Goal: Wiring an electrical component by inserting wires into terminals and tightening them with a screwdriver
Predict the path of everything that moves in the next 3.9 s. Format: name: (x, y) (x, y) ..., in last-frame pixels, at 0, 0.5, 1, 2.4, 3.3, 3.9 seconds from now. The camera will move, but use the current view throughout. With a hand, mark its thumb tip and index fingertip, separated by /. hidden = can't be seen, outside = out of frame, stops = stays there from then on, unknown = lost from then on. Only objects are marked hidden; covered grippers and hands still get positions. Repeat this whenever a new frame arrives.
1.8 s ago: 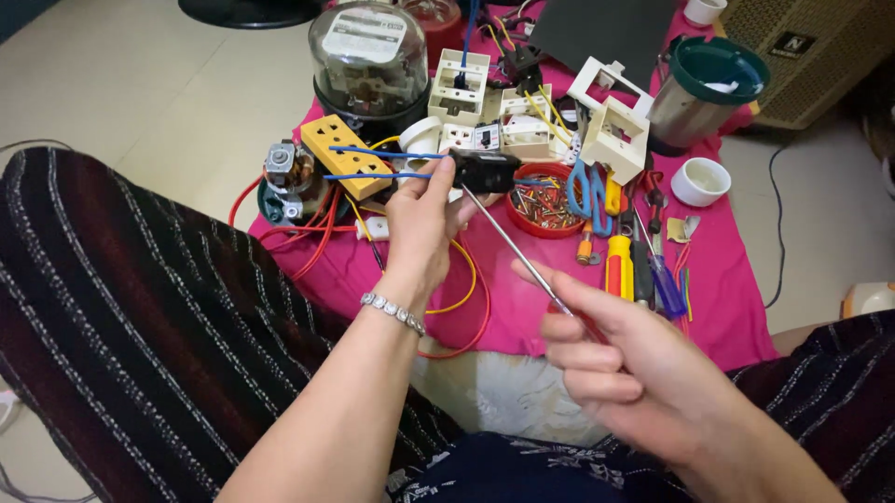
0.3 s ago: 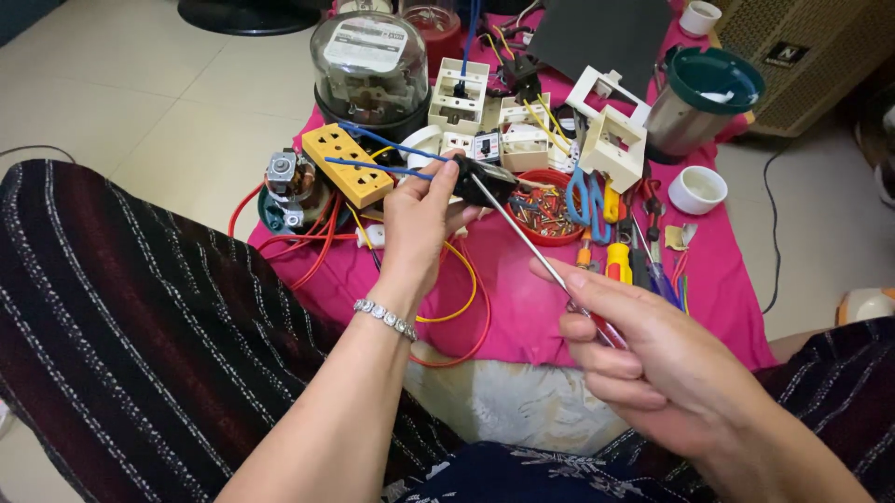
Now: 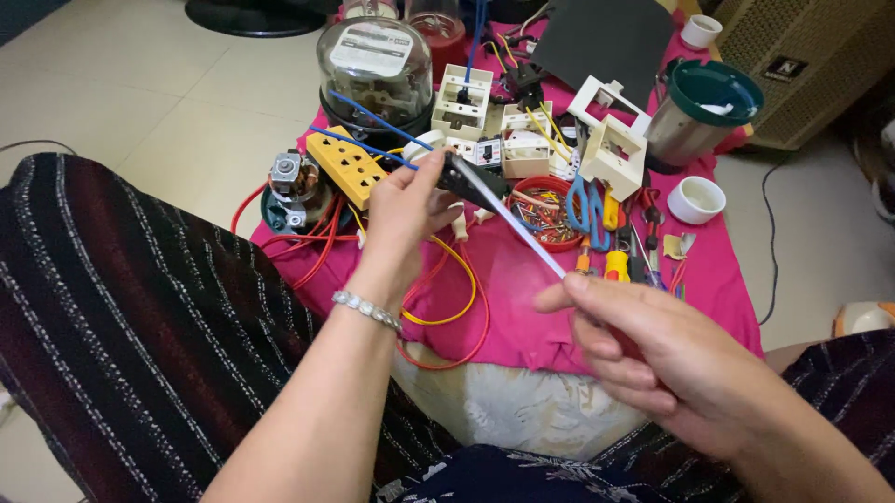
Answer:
long screwdriver with red handle: (545, 258) (547, 185) (573, 169) (543, 271) (540, 277) (541, 293)
black circuit breaker with blue wires: (473, 179) (518, 229) (534, 225) (471, 176) (472, 177) (414, 143)
left hand: (433, 156)/(449, 172) (491, 194)/(499, 217) (486, 200)/(497, 210) (433, 173)/(449, 162) (436, 172)/(446, 167) (364, 139)/(396, 160)
right hand: (582, 282)/(539, 308) (514, 266)/(556, 243) (537, 256)/(575, 238) (561, 302)/(546, 278) (572, 279)/(575, 317) (560, 325)/(548, 309)

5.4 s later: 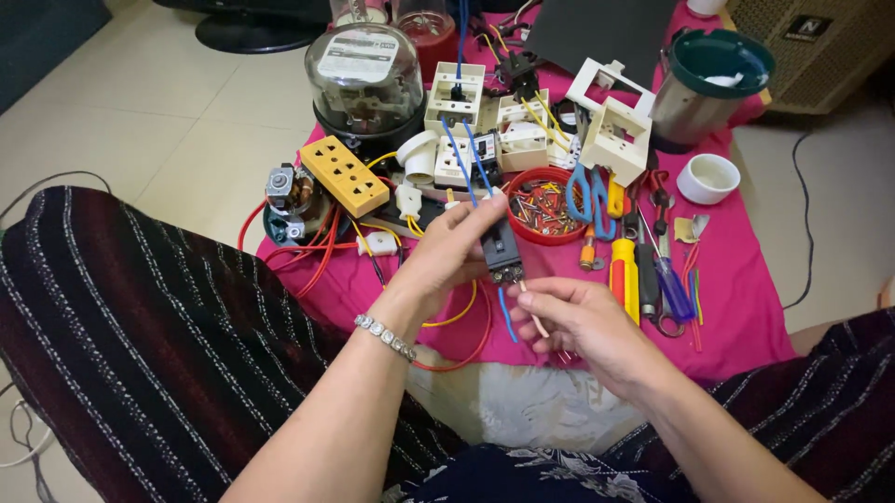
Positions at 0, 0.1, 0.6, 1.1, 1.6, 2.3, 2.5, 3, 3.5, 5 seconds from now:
black circuit breaker with blue wires: (499, 246) (495, 250) (476, 258) (468, 256) (530, 203) (504, 94) (491, 110) stops
black circuit breaker with white label: (484, 151) (484, 151) (484, 151) (484, 151) (484, 151) (484, 151) (484, 151) (484, 151) (484, 151) (499, 212)
left hand: (503, 203)/(501, 217) (480, 194)/(488, 212) (449, 179)/(456, 186) (434, 182)/(440, 188) (439, 176)/(430, 171) (443, 185)/(450, 171) (442, 185)/(448, 171) (444, 213)/(452, 198) (454, 244)/(463, 237) (478, 193)/(477, 204)
right hand: (520, 301)/(509, 294) (517, 305)/(507, 295) (512, 313)/(500, 306) (509, 308)/(495, 300) (545, 253)/(533, 248) (532, 115)/(532, 133) (540, 152)/(544, 146) (712, 264)/(712, 278) (661, 270)/(663, 280) (506, 246)/(509, 202)

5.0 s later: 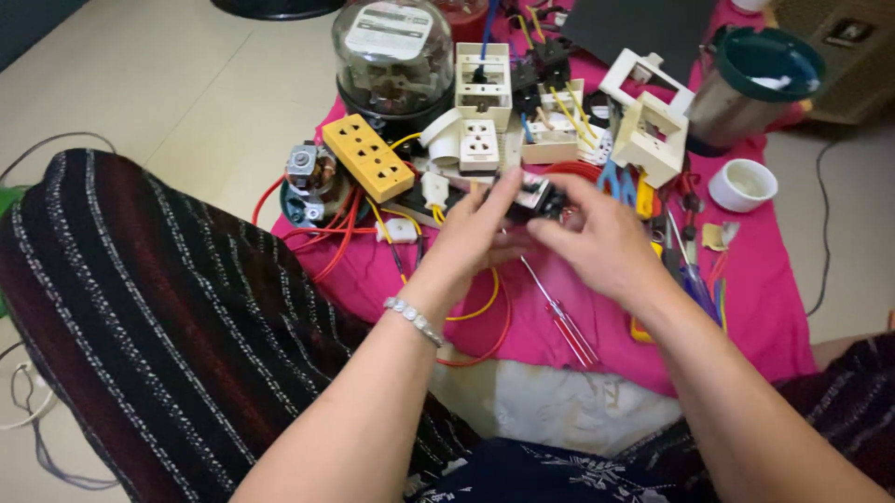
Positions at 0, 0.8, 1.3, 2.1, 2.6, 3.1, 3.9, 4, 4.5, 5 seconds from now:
long screwdriver with red handle: (548, 299) (588, 273) (584, 275) (572, 287) (570, 285) (570, 277) (577, 269) stops
black circuit breaker with white label: (534, 197) (473, 176) (479, 164) (496, 172) (501, 172) (492, 171) (487, 172) stops
left hand: (516, 175)/(508, 188) (445, 156)/(458, 174) (436, 169)/(462, 161) (462, 163)/(479, 153) (470, 169)/(482, 153) (461, 168)/(472, 152) (464, 161)/(465, 151) stops
right hand: (539, 232)/(544, 188) (601, 286)/(589, 291) (604, 319)/(585, 280) (597, 298)/(560, 279) (581, 312)/(560, 285) (590, 315)/(572, 285) (617, 284)/(591, 266) (607, 294)/(593, 268) (594, 311)/(592, 270) (580, 320)/(586, 264)

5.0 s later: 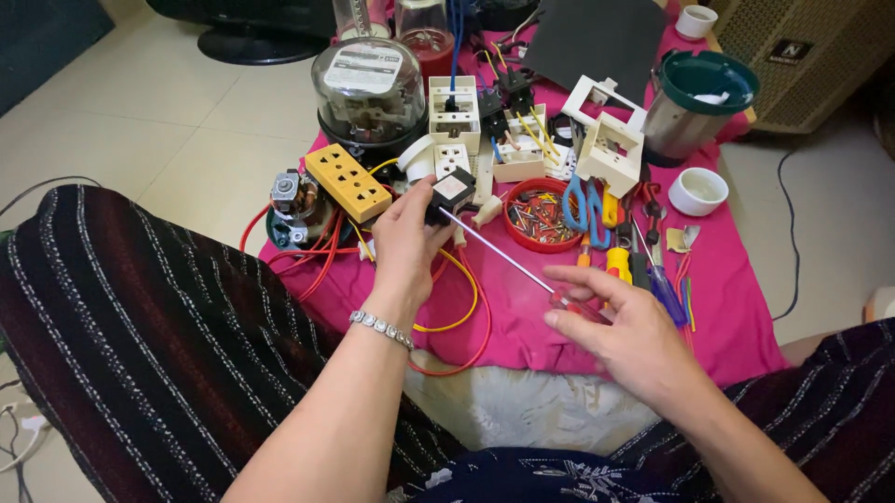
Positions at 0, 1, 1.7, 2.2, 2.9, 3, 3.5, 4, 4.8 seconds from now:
long screwdriver with red handle: (529, 274) (528, 267) (527, 269) (528, 271) (532, 285) (529, 282) (530, 275) (510, 270) (525, 269)
left hand: (431, 182)/(433, 172) (430, 183)/(432, 174) (427, 185)/(430, 177) (399, 182)/(416, 176) (428, 180)/(437, 171) (428, 180)/(436, 171) (428, 185)/(441, 173) (415, 180)/(428, 169) (419, 172)/(426, 167)
right hand: (543, 322)/(548, 270) (561, 301)/(552, 267) (555, 314)/(550, 275) (557, 312)/(551, 276) (553, 304)/(542, 283) (550, 319)/(540, 287) (558, 318)/(548, 285) (550, 318)/(527, 281) (563, 300)/(551, 278)

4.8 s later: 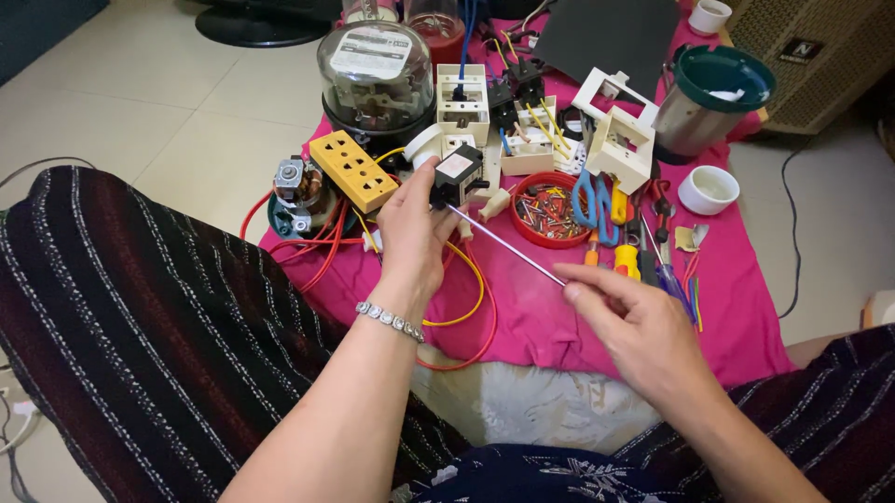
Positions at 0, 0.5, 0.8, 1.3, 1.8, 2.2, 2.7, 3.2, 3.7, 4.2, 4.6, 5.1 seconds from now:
long screwdriver with red handle: (538, 267) (541, 266) (541, 267) (545, 265) (560, 273) (558, 291) (518, 284) (515, 302) stops
black circuit breaker with white label: (456, 175) (459, 177) (459, 177) (460, 180) (421, 159) (426, 165) (430, 164) (531, 231) (547, 267) stops
short yellow-green wire: (698, 303) (698, 303) (698, 303) (698, 303) (698, 303) (698, 303) (698, 303) (698, 303) (698, 303) (700, 279) (702, 259) (559, 222)
short blue wire: (692, 299) (692, 299) (692, 299) (692, 299) (692, 299) (692, 299) (692, 299) (692, 299) (692, 299) (696, 284) (699, 271) (560, 242)
left hand: (429, 164)/(436, 158) (433, 163)/(439, 159) (433, 162)/(437, 161) (434, 166)/(442, 162) (382, 145)/(395, 141) (391, 163)/(405, 155) (397, 164)/(411, 155) (511, 208)/(528, 212) (527, 238)/(526, 252) (524, 247)/(523, 252) (525, 230)/(523, 218) (549, 249)/(543, 236)
right hand: (575, 299)/(562, 276) (567, 310)/(563, 272) (577, 308)/(570, 274) (574, 308)/(570, 266) (582, 306)/(571, 279) (585, 326)/(578, 309) (514, 305)/(534, 296) (690, 254)/(716, 274) (709, 280)/(708, 280) (682, 285)/(690, 294) (706, 247)/(705, 264) (568, 224)/(580, 220)

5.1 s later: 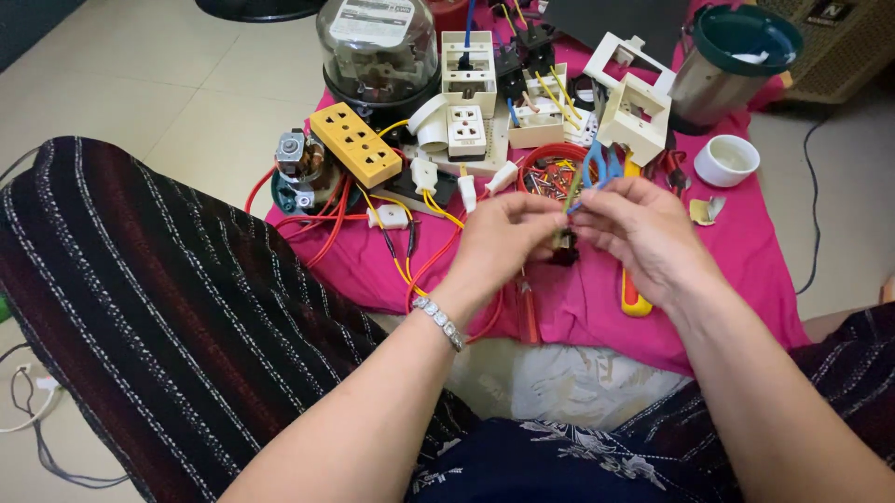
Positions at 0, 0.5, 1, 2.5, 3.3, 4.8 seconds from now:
black circuit breaker with white label: (558, 247) (558, 247) (571, 212) (584, 198) (569, 197) (568, 193)
short yellow-green wire: (573, 189) (530, 196) (501, 177) (516, 168) (490, 166) (487, 161)
short blue wire: (575, 211) (593, 251) hidden hidden hidden (611, 204)
left hand: (561, 221)/(555, 208) (513, 204)/(512, 191) (473, 171)/(472, 159) (518, 159)/(512, 137) (514, 166)/(510, 158) (517, 171)/(514, 158)
right hand: (582, 195)/(594, 191) (592, 235)/(575, 217) (573, 252)/(583, 206) (579, 235)/(597, 182) (558, 229)/(574, 177) (562, 234)/(574, 184)

